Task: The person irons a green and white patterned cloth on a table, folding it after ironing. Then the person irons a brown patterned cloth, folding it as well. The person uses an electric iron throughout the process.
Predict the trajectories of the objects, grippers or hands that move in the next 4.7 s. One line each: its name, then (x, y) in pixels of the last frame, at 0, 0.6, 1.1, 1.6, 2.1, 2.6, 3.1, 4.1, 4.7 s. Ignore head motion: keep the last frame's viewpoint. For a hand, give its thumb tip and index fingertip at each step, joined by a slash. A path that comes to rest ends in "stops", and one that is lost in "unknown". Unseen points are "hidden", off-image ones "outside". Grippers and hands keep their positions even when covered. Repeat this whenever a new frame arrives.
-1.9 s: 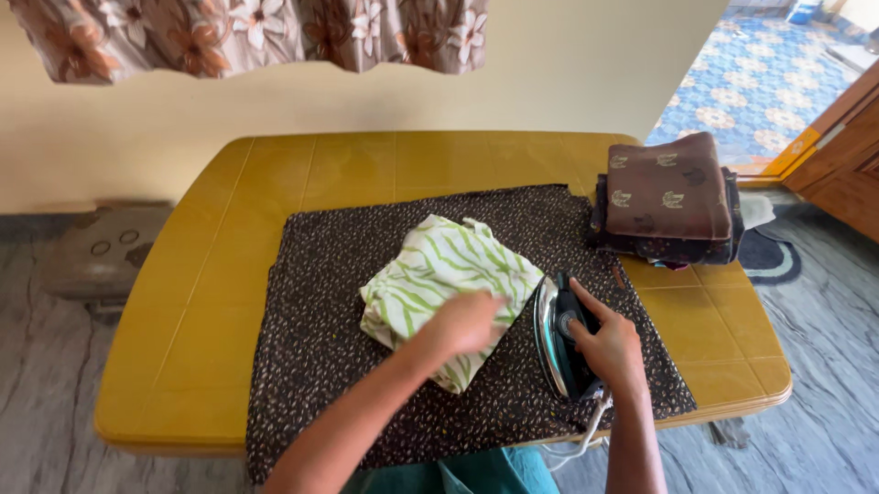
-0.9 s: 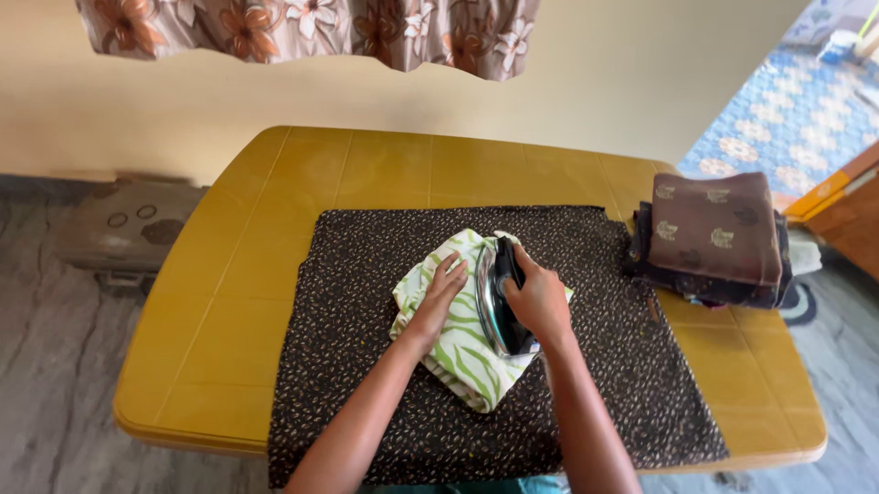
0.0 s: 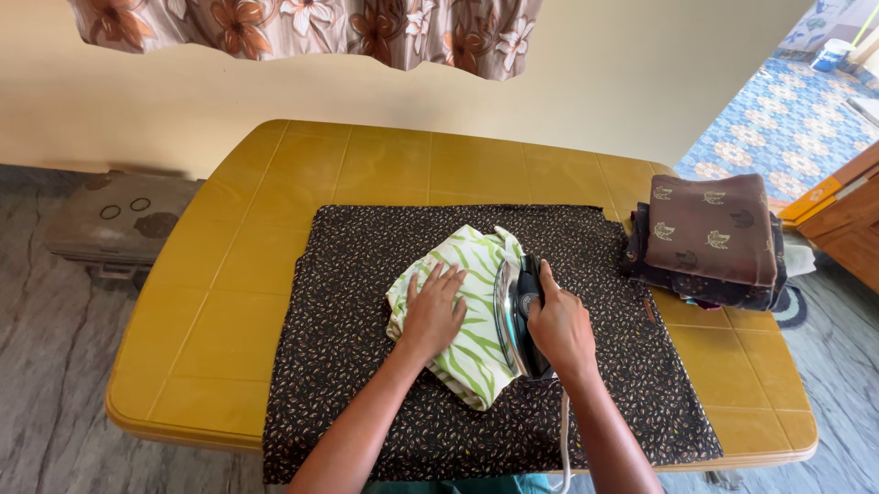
black and chrome electric iron: (523, 318) (522, 303) (535, 286) (542, 329) (491, 302) (500, 327) (451, 320) (455, 268) (477, 305)
left hand: (466, 299)/(468, 272) (474, 303)/(467, 272) (471, 301)/(464, 269) (471, 302)/(464, 270) (437, 261)/(433, 249) (423, 256)/(427, 249) (408, 253)/(406, 242) (418, 275)/(413, 249) (416, 286)/(425, 265)
right hand: (540, 300)/(547, 259) (537, 286)/(547, 245) (551, 268)/(557, 230) (557, 314)/(568, 273) (503, 284)/(504, 243) (505, 305)/(508, 259) (457, 302)/(451, 260) (466, 250)/(470, 214) (490, 287)/(494, 245)

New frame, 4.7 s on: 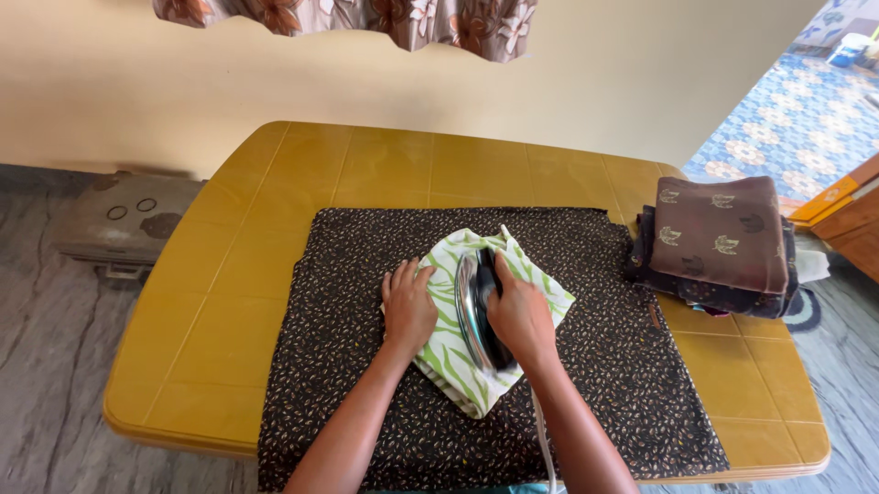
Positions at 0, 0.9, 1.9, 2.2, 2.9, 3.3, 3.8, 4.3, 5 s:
green and white patterned cloth: (464, 316) (466, 315) (476, 313) (476, 311) (476, 303) (479, 302) (481, 307) (469, 304) (474, 309)
black and chrome electric iron: (483, 310) (512, 299) (567, 291) (569, 304) (517, 380) (494, 385) (511, 406) (494, 342) (471, 322)
right hand: (497, 293)/(501, 249) (525, 279)/(524, 238) (582, 274)/(589, 237) (585, 288)/(596, 250) (521, 359)/(527, 312) (496, 368)/(486, 316) (516, 385)/(501, 332) (499, 324)/(495, 275) (478, 304)/(475, 257)

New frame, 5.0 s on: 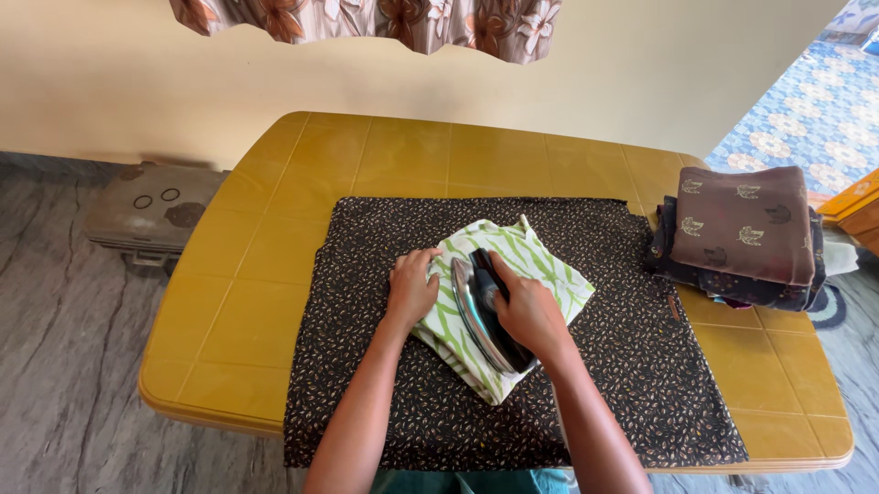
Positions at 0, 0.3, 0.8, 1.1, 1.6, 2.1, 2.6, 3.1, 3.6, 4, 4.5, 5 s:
green and white patterned cloth: (492, 299) (483, 300) (486, 311) (481, 306) (485, 308) (477, 304) (481, 305) (480, 306) (493, 303) (495, 297) (487, 286) (402, 199)
black and chrome electric iron: (489, 312) (510, 326) (484, 274) (501, 302) (494, 276) (507, 309) (513, 306) (507, 279) (585, 359) (638, 350) stops
left hand: (436, 277)/(439, 253) (435, 278)/(441, 257) (436, 277)/(440, 256) (437, 278)/(442, 259) (437, 279)/(442, 261) (437, 280)/(443, 263) (436, 280)/(441, 263) (437, 279)/(441, 264) (438, 275)/(442, 258) (544, 359)/(547, 313) (532, 323)/(526, 316) (376, 163)/(397, 128)
right hand: (497, 294)/(494, 247) (518, 307)/(519, 263) (497, 252)/(500, 215) (514, 281)/(518, 239) (508, 256)/(511, 220) (520, 289)/(524, 247) (526, 287)/(529, 245) (520, 261)/(520, 219) (598, 343)/(610, 294) (638, 321)/(670, 291) (628, 313)/(668, 284) (628, 316)/(668, 286)

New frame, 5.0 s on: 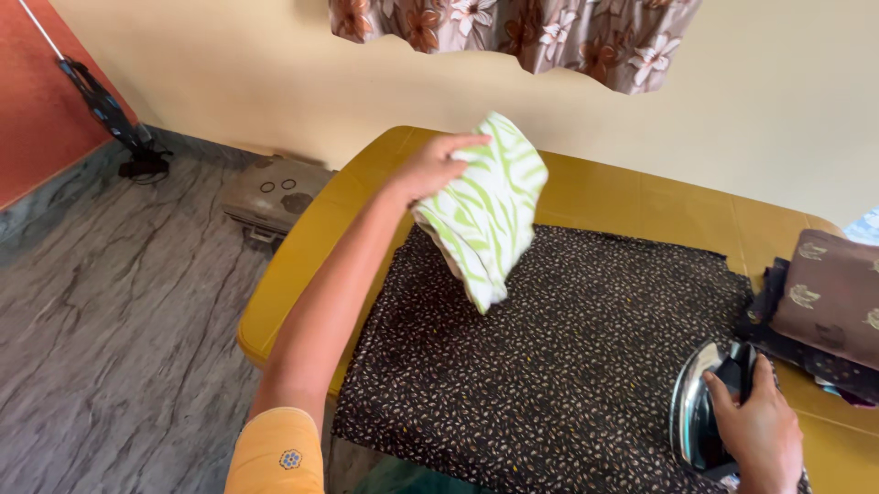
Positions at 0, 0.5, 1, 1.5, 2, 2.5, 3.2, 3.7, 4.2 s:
green and white patterned cloth: (486, 206) (414, 134) (401, 202) (395, 192) stops
brown cloth with gold motifs: (834, 295) (834, 295) (834, 295) (834, 295) outside (601, 291) (578, 284) (556, 314) (513, 332)
left hand: (468, 170)/(494, 142) (383, 102)/(394, 67) (384, 191)/(382, 176) (576, 313)/(576, 278) (585, 327)/(582, 307) (530, 256)/(544, 259) (543, 261)/(552, 273) (462, 216)/(484, 244) (528, 308)/(553, 285)
right hand: (707, 376)/(764, 355) (703, 378)/(762, 352) (703, 375)/(759, 352) (802, 360)/(837, 354) (877, 297)/outside (597, 342)/(601, 338) (615, 281)/(622, 259) (702, 299)/(663, 284) (467, 338)/(526, 267)

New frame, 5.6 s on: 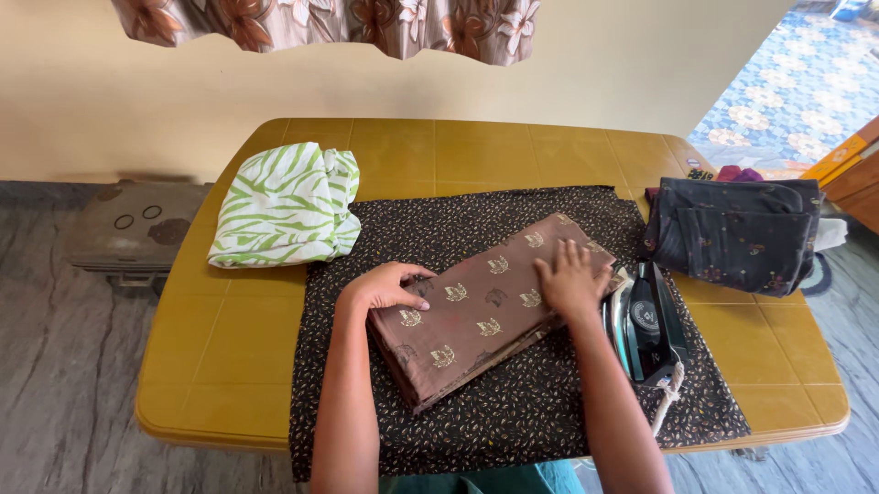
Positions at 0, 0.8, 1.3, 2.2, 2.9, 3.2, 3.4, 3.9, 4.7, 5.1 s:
black and chrome electric iron: (646, 324) (632, 302) (511, 298) (582, 281) (569, 262) (579, 279) (572, 267) (569, 259) (552, 254) (560, 281)
left hand: (428, 312)/(434, 276) (411, 311)/(407, 294) (409, 314)/(404, 298) (429, 276)/(414, 273) (449, 286)/(445, 265) stops
right hand: (534, 260)/(555, 234) (639, 277)/(653, 237) (516, 270)/(510, 234) (590, 261)/(596, 221) (573, 241)/(577, 203) (579, 263)/(583, 222) (576, 245)/(579, 206) (570, 239)/(573, 200) (549, 237)/(552, 193) (553, 271)/(549, 226)

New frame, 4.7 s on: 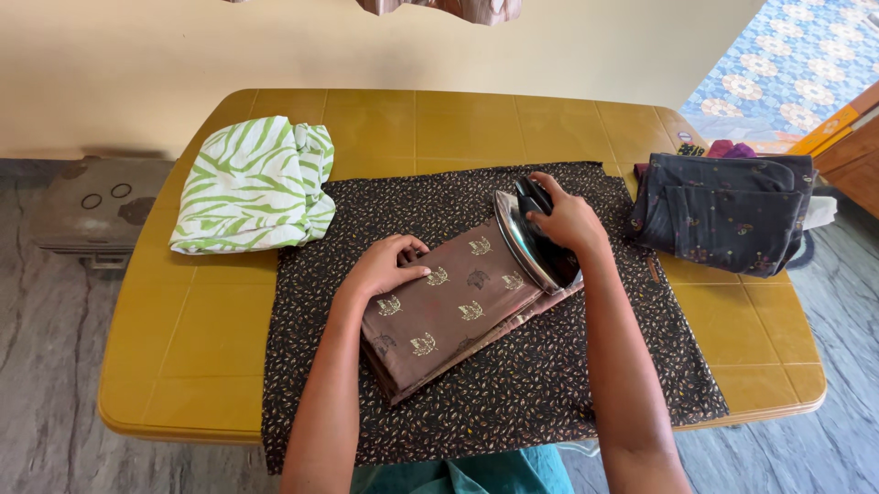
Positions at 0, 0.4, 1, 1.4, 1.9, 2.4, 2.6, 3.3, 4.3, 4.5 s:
black and chrome electric iron: (534, 237) (542, 266) (517, 243) (524, 261) (503, 276) (503, 270) (514, 277) (476, 286) (425, 312) (435, 306)
left hand: (427, 273)/(424, 252) (428, 274)/(425, 252) (427, 274)/(423, 251) (427, 272)/(423, 251) (427, 268)/(420, 238) (485, 260)/(480, 212) (540, 275)/(516, 241) (514, 277)/(472, 260) (462, 285)/(416, 290) (476, 281)/(430, 290)
right hand: (531, 220)/(535, 173) (534, 256)/(530, 209) (509, 226)/(510, 184) (515, 243)/(517, 204) (490, 262)/(484, 220) (532, 212)/(519, 211) (546, 242)/(538, 234) (549, 245)/(542, 240) (543, 248)/(539, 244) (542, 248)/(539, 244)

